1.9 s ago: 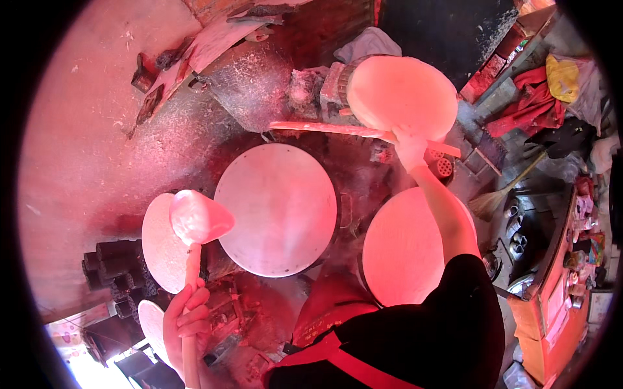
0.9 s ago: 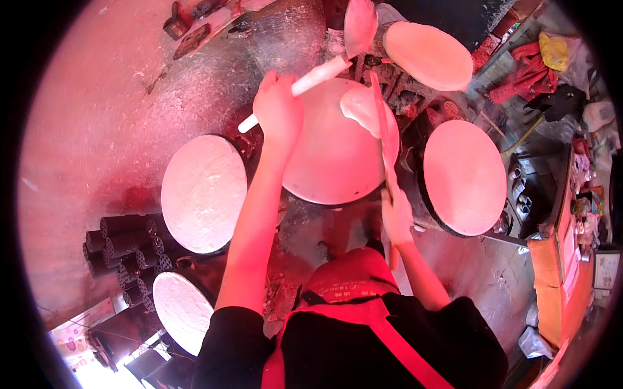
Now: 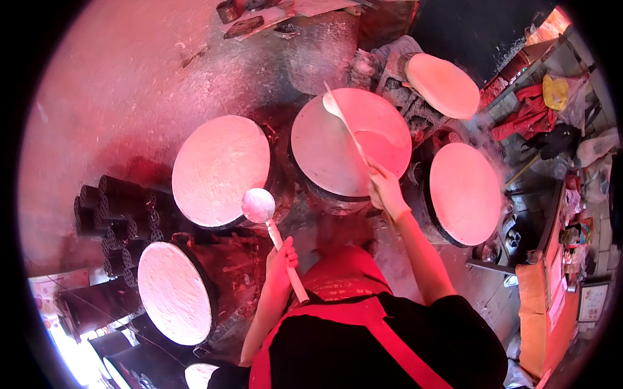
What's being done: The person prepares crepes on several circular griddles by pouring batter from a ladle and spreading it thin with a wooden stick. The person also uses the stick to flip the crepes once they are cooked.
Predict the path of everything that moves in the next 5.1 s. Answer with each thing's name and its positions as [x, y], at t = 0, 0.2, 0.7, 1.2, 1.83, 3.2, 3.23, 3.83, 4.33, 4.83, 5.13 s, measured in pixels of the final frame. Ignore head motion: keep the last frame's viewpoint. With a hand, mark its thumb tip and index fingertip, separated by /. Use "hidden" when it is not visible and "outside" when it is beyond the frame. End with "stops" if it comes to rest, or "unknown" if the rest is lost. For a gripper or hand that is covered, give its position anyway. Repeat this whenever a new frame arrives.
metal ladle with wooden handle: [273, 231] [278, 238] [302, 260] [316, 274] [337, 285] [282, 323] [285, 319] [316, 297] [349, 283] [350, 268] [350, 265]
long flat wooden stick: [362, 156] [397, 160] [403, 162] [388, 151] [369, 150] [326, 210] [337, 209] [385, 203] [404, 183] [410, 181] [417, 181]
left hand: [290, 239]/[289, 242] [294, 244]/[292, 246] [319, 263]/[319, 263] [334, 269]/[333, 271] [358, 283]/[352, 281] [301, 334]/[298, 328] [303, 332]/[299, 325] [336, 310]/[328, 302] [366, 287]/[365, 288] [368, 277]/[365, 279] [362, 272]/[361, 274]
right hand: [375, 171]/[371, 159] [397, 179]/[395, 167] [407, 169]/[396, 158] [416, 156]/[403, 150] [404, 155]/[391, 152] [327, 217]/[326, 207] [338, 220]/[336, 210] [393, 217]/[386, 207] [417, 196]/[409, 194] [408, 194]/[406, 182] [411, 198]/[408, 186]

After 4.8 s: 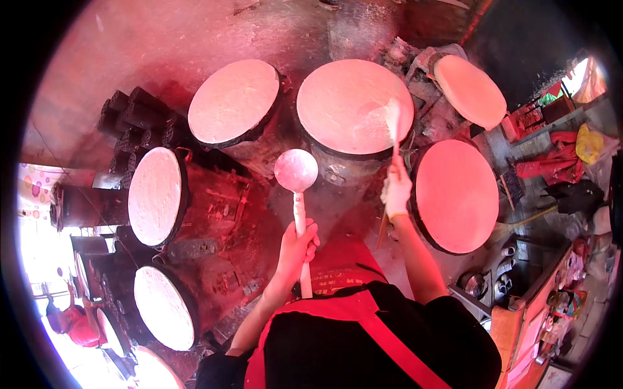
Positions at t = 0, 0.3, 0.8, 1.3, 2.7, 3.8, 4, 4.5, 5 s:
metal ladle with wooden handle: [299, 209] [301, 207] [314, 171] [329, 146] [356, 164] [184, 317] [187, 334] [197, 340] [235, 338]
long flat wooden stick: [395, 156] [402, 158] [381, 163] [396, 168] [385, 192] [179, 200] [141, 219] [126, 174] [165, 331]
left hand: [313, 225]/[311, 227] [310, 219]/[310, 223] [323, 178]/[321, 181] [338, 148]/[337, 151] [366, 172]/[360, 173] [190, 316]/[189, 312] [192, 335]/[189, 328] [200, 337]/[193, 330] [239, 341]/[234, 337]
right hand: [389, 167]/[391, 156] [390, 172]/[393, 161] [397, 191]/[395, 180] [402, 180]/[399, 170] [390, 225]/[396, 213] [191, 205]/[198, 201] [163, 203]/[166, 199] [141, 160]/[144, 155] [160, 303]/[163, 301]

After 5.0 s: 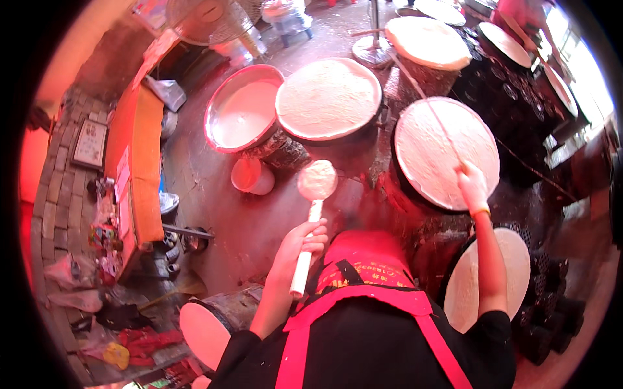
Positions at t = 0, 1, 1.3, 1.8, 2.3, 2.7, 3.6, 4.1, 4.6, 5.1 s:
metal ladle with wooden handle: [313, 216] [221, 116] [232, 106] [227, 113] [219, 113] [234, 122] [172, 57] [237, 51] [335, 76] [276, 8]
long flat wooden stick: [440, 126] [365, 4] outside [387, 48] [329, 59] [243, 105] [232, 55] [273, 74] [354, 140] [349, 121]
thin round crepe: [328, 98] [329, 69] outside [424, 35] [432, 41] stops
left hand: [306, 217]/[316, 216] [221, 119]/[227, 119] [229, 111]/[237, 108] [221, 117]/[233, 113] [219, 120]/[221, 119] [236, 126]/[232, 120] [175, 55]/[179, 61] [232, 64]/[232, 64] [320, 87]/[321, 82] [278, 8]/[280, 15]
right hand: [456, 166]/[455, 166] [389, 29]/[386, 30] outside [409, 53]/[411, 53] [338, 72]/[339, 83] [252, 119]/[249, 105] [253, 88]/[247, 70] [278, 112]/[283, 102] [345, 156]/[356, 143] [346, 135]/[354, 126]

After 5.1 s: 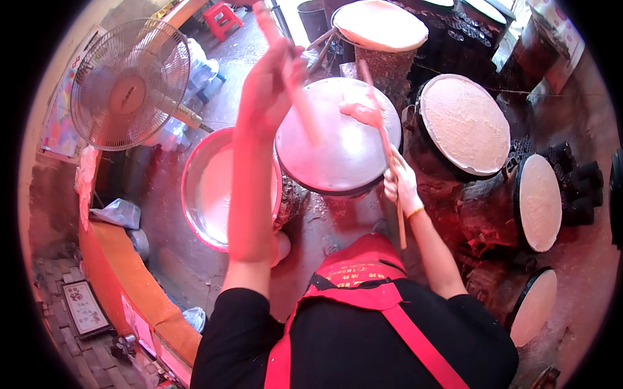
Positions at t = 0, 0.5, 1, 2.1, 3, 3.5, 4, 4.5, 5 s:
metal ladle with wooden handle: [277, 44] [256, 222] [260, 238] [291, 266] [283, 247] [246, 297] [248, 294] [283, 274] [307, 257]
long flat wooden stick: [386, 148] [351, 138] [357, 142] [363, 133] [370, 177] [280, 163] [347, 196] [375, 186] [404, 162]
left hand: [282, 44]/[288, 54] [273, 229]/[273, 231] [277, 245]/[280, 246] [309, 260]/[312, 267] [302, 253]/[302, 243] [265, 298]/[267, 296] [266, 298]/[267, 289] [299, 278]/[301, 267] [330, 261]/[331, 257]
right hand: [395, 163]/[392, 150] [352, 136]/[353, 125] [360, 147]/[360, 137] [380, 133]/[370, 129] [409, 195]/[400, 187] [289, 174]/[290, 167] [346, 190]/[346, 184] [380, 194]/[373, 188] [409, 168]/[400, 162]

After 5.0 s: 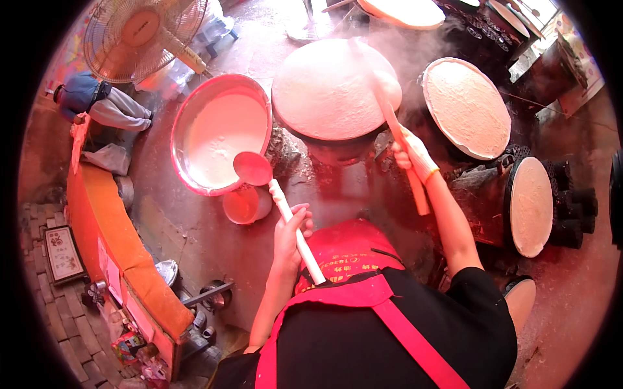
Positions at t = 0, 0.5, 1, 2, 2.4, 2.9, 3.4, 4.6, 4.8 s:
metal ladle with wooden handle: [279, 201] [283, 179] [299, 179] [265, 162] [296, 174] [444, 139] [477, 129] [347, 54] [312, 46]
long flat wooden stick: [394, 126] [359, 132] [382, 120] [326, 170] [360, 177] [556, 184] [555, 202] outside outside
thin round crepe: [531, 206] [531, 206] [531, 206] [531, 206] [531, 206] [531, 206] [520, 205] [488, 1] outside
left hand: [302, 209]/[305, 206] [294, 188]/[293, 194] [308, 188]/[305, 194] [270, 170]/[265, 172] [272, 193]/[291, 197] [433, 147]/[445, 154] [468, 131]/[479, 140] [351, 60]/[353, 65] [316, 51]/[321, 55]
right hand: [399, 133]/[391, 127] [367, 142]/[366, 131] [382, 128]/[383, 118] [343, 186]/[348, 171] [361, 199]/[370, 180] [544, 217]/[544, 220] [548, 223]/[545, 227] outside outside

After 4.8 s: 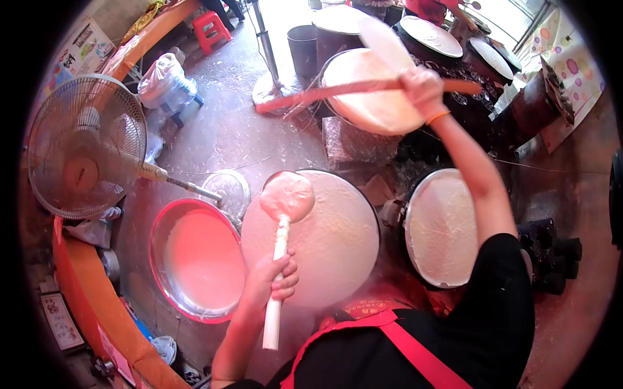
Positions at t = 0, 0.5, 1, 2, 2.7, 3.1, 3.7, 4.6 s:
metal ladle with wooden handle: [281, 241] [277, 246] [362, 297] [315, 255] [285, 233] [432, 247] [475, 233] [379, 309]
long flat wooden stick: [370, 86] [375, 115] [458, 157] [399, 44] [352, 129] [489, 244] [479, 280] [462, 240]
thin round crepe: [389, 53] [378, 86] [382, 89] [382, 89] hidden hidden hidden hidden
thin round crepe: [445, 228] [445, 228] [442, 224] [482, 84] [381, 84] [385, 90] stops
left hand: [287, 256]/[293, 252] [280, 264]/[291, 260] [351, 312]/[370, 303] [315, 272]/[327, 268] [289, 254]/[297, 248] [433, 266]/[428, 257] [473, 240]/[469, 234] [390, 314]/[397, 313]
right hand: [408, 79]/[410, 82] [402, 126]/[404, 124] [477, 183]/[476, 179] [457, 42]/[458, 41] [382, 132]/[386, 126] [501, 275]/[507, 257] [470, 308]/[477, 296] [467, 247]/[468, 236]

